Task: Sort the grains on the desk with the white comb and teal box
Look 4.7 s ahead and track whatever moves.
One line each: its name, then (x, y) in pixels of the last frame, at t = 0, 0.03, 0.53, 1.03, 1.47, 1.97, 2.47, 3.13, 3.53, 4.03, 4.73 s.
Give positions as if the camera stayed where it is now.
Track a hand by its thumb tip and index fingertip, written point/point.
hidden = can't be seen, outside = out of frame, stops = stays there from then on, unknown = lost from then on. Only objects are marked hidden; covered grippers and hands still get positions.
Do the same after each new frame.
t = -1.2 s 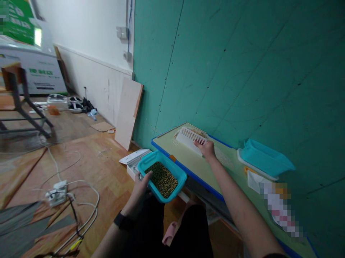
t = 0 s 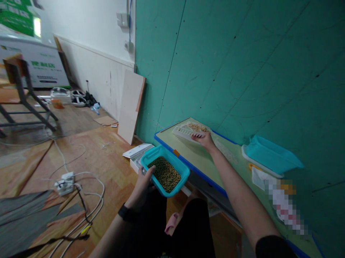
teal box with beans: (165, 171) (165, 171) (165, 171) (162, 172) (161, 171) (162, 171) (162, 170) (161, 172) (158, 166) stops
white slotted comb: (188, 135) (188, 135) (191, 143) (166, 143) (172, 139) (205, 144) (225, 151) (192, 128) (189, 127) (187, 126) (183, 126)
left hand: (154, 165)/(149, 164) (154, 165)/(149, 164) (154, 165)/(149, 164) (154, 165)/(149, 165) (154, 165)/(149, 164) (155, 165)/(150, 164) (154, 164)/(150, 165) (151, 164)/(145, 164) (149, 158)/(143, 158) stops
right hand: (189, 136)/(192, 137) (189, 137)/(192, 137) (196, 146)/(196, 145) (176, 150)/(167, 142) (172, 149)/(162, 141) (208, 155)/(196, 142) (227, 153)/(227, 138) (193, 128)/(194, 127) (190, 127)/(192, 124) (189, 126)/(190, 125) (185, 126)/(188, 125)

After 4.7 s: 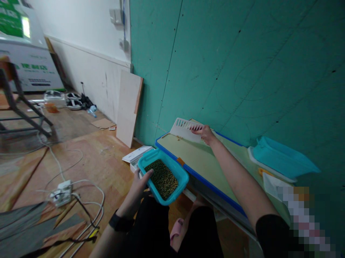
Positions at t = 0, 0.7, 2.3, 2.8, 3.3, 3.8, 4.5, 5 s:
teal box with beans: (163, 176) (163, 176) (171, 177) (168, 175) (169, 176) (169, 177) (168, 177) hidden
white slotted comb: (186, 130) (186, 133) (206, 161) (197, 144) (196, 160) (214, 139) (207, 137) (200, 130)
left hand: (153, 168)/(146, 167) (152, 168)/(145, 167) (160, 168)/(153, 166) (157, 167)/(151, 165) unknown
right hand: (189, 131)/(191, 129) (190, 135)/(190, 131) (209, 163)/(209, 162) (200, 147)/(200, 146) (199, 165)/(198, 162) (215, 141)/(218, 141) (207, 137)/(210, 135) (201, 131)/(204, 129)

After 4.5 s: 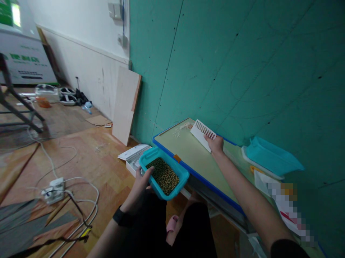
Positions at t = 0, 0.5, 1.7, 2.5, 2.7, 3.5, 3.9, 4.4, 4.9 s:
white slotted comb: (203, 135) (196, 129) (187, 124) (185, 129) (183, 131) (179, 149) (170, 132) (194, 127) (189, 122)
right hand: (204, 135)/(206, 134) (198, 130)/(200, 128) (189, 124)/(191, 123) (185, 128)/(186, 126) (184, 132)/(185, 130) (182, 157)/(177, 150) (173, 141)/(164, 128) (195, 127)/(194, 121) (192, 119)/(192, 112)

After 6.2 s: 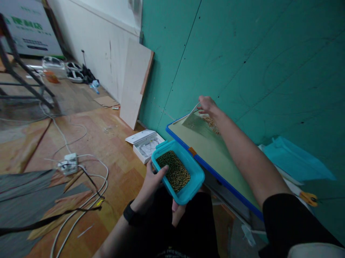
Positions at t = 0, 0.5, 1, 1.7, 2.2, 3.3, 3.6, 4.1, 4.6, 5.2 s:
white slotted comb: (192, 113) (192, 115) (188, 116) (189, 117) (193, 123) (199, 116) (197, 114) (193, 113) (194, 118) (196, 116)
right hand: (199, 98)/(195, 101) (199, 109)/(197, 109) (201, 114)/(197, 114) (203, 117)/(201, 120) (206, 122)/(202, 125) (210, 119)/(205, 118) (208, 116)/(205, 117) (203, 116)/(200, 116) (204, 118)/(202, 119) (206, 118)/(203, 119)

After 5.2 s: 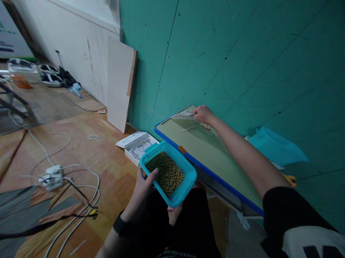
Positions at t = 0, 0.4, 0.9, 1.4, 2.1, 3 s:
white slotted comb: (184, 115) (187, 123) (191, 134) (198, 140) (198, 132) (200, 141)

